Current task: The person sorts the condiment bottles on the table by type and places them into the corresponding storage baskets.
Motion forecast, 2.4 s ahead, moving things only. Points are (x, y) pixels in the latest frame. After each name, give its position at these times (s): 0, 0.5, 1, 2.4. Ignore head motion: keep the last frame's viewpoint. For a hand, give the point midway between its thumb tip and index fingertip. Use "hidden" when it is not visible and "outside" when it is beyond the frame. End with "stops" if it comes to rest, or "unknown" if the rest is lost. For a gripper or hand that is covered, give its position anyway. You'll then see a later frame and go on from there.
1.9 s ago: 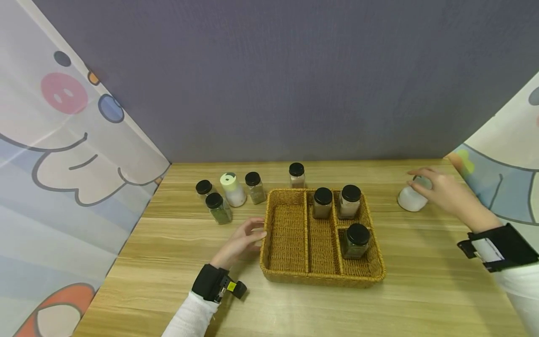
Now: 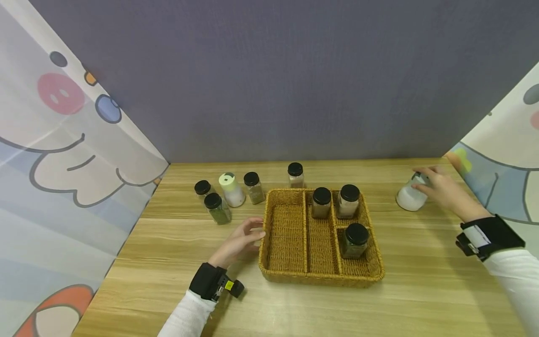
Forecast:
white shaker with pale blue lid: (414, 192) (415, 189) (405, 178) hidden
right hand: (420, 177) (421, 174) (408, 163) unknown

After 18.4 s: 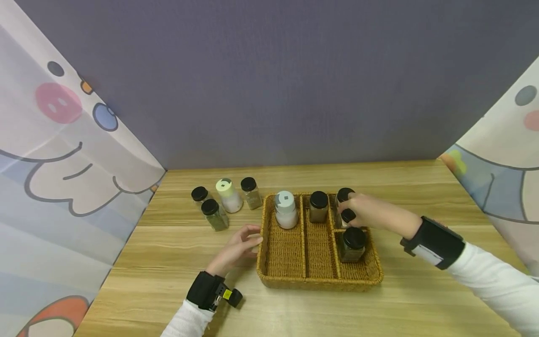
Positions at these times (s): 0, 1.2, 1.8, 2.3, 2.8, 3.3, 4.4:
left hand: (260, 239) (260, 238) (260, 238) (260, 238) (260, 238) (260, 238) (248, 225)
right hand: (346, 224) (347, 216) (362, 209) (374, 222) (373, 232) stops

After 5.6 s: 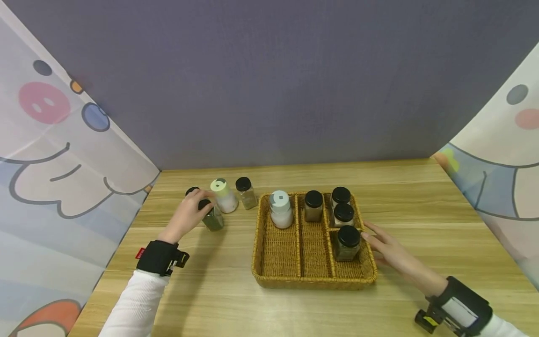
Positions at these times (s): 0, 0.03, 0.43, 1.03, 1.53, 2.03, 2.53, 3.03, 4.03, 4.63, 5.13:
black-lidded jar of green herbs: (211, 216) (211, 216) (211, 215) (212, 216) (213, 217) (213, 217) (215, 215) (225, 214) (270, 218) (314, 237) (338, 247)
left hand: (209, 203) (209, 204) (207, 205) (208, 208) (209, 210) (209, 211) (213, 209) (225, 207) (274, 213) (326, 236) (349, 250)

